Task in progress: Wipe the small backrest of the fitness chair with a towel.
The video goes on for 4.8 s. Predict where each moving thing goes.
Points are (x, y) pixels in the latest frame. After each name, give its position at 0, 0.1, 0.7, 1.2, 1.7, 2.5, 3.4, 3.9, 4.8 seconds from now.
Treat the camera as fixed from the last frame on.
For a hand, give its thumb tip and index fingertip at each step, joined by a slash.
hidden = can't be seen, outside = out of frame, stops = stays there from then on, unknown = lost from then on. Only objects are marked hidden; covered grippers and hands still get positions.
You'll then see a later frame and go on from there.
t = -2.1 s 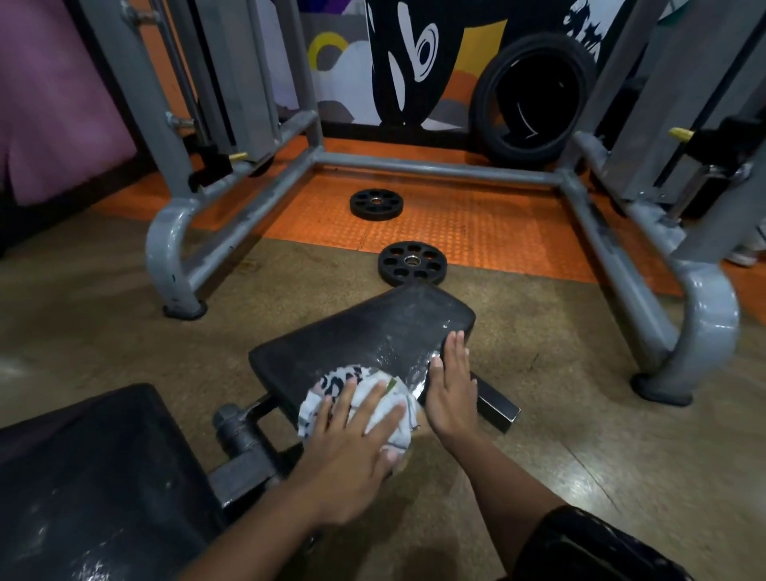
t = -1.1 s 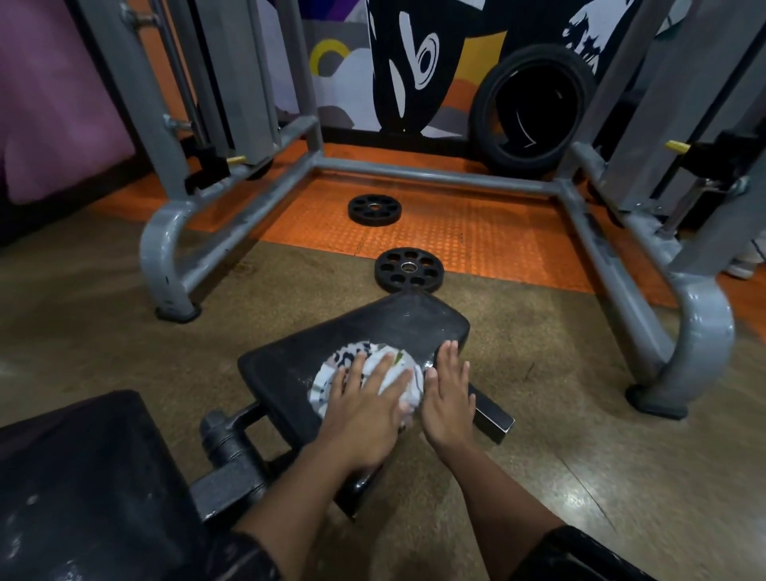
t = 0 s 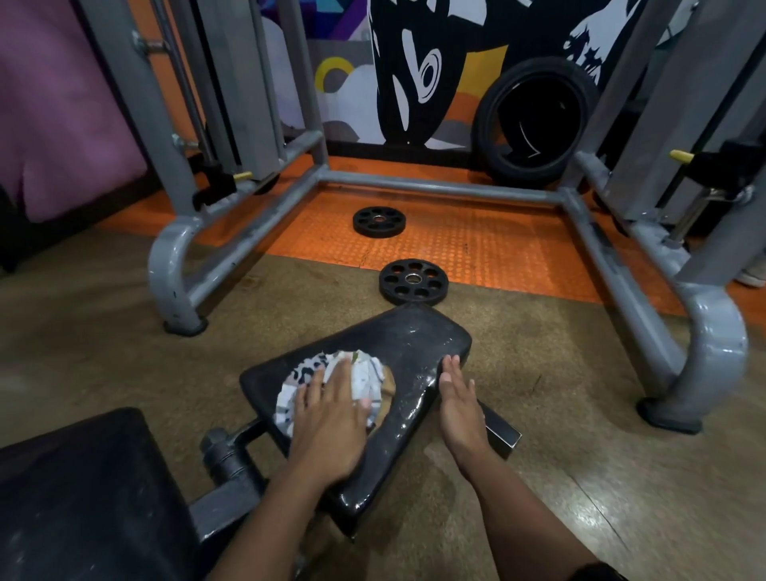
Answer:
white patterned towel: (334, 391) (363, 406) (361, 367) (369, 369) (368, 395) (396, 353) (415, 331) (394, 337) (414, 323)
left hand: (362, 391)/(346, 353) (403, 421)/(391, 374) (299, 352)/(300, 335) (305, 366)/(309, 345) (308, 374)/(316, 353) stops
right hand: (447, 372)/(446, 351) (448, 368)/(446, 351) (327, 394)/(325, 363) (355, 394)/(340, 368) (357, 435)/(340, 400) (374, 371)/(368, 346) (392, 341)/(388, 321) (373, 352)/(366, 331) (395, 329)/(390, 312)

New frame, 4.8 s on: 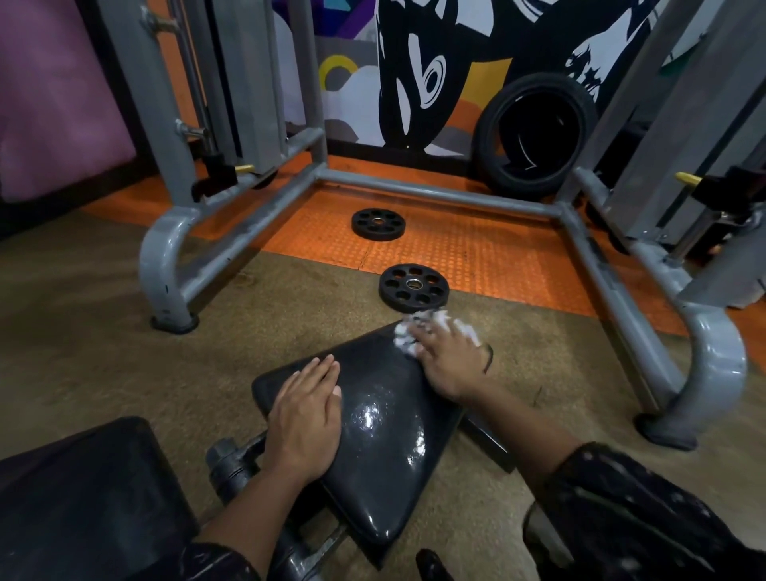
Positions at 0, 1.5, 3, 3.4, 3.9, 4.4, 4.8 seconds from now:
white patterned towel: (436, 333) (401, 346) (429, 327) (436, 329) (426, 335) (420, 343) (435, 333)
right hand: (416, 338)/(409, 320) (400, 358)/(378, 347) (414, 333)/(397, 320) (417, 334)/(405, 319) (408, 345)/(392, 329) (405, 356)/(387, 337) (420, 341)/(405, 323)

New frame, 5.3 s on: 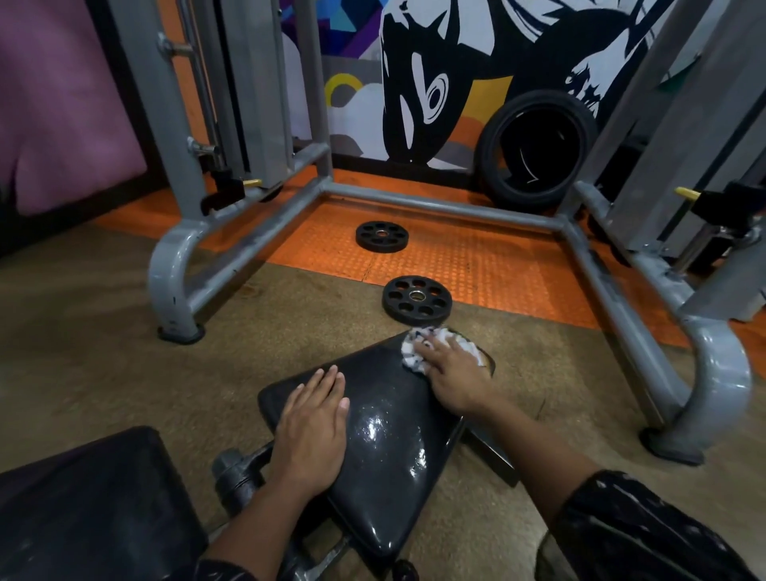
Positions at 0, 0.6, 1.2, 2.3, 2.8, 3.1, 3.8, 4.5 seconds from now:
white patterned towel: (439, 349) (431, 378) (440, 381) (458, 370) (515, 432) (514, 466) hidden outside
left hand: (342, 397)/(338, 365) (343, 397)/(337, 365) (342, 397)/(336, 366) (346, 399)/(337, 361) (349, 412)/(334, 379) (373, 513)/(361, 473) unknown
right hand: (423, 359)/(412, 338) (423, 393)/(402, 369) (438, 399)/(414, 375) (462, 390)/(434, 363) (532, 437)/(502, 416) (515, 477)/(484, 415) unknown

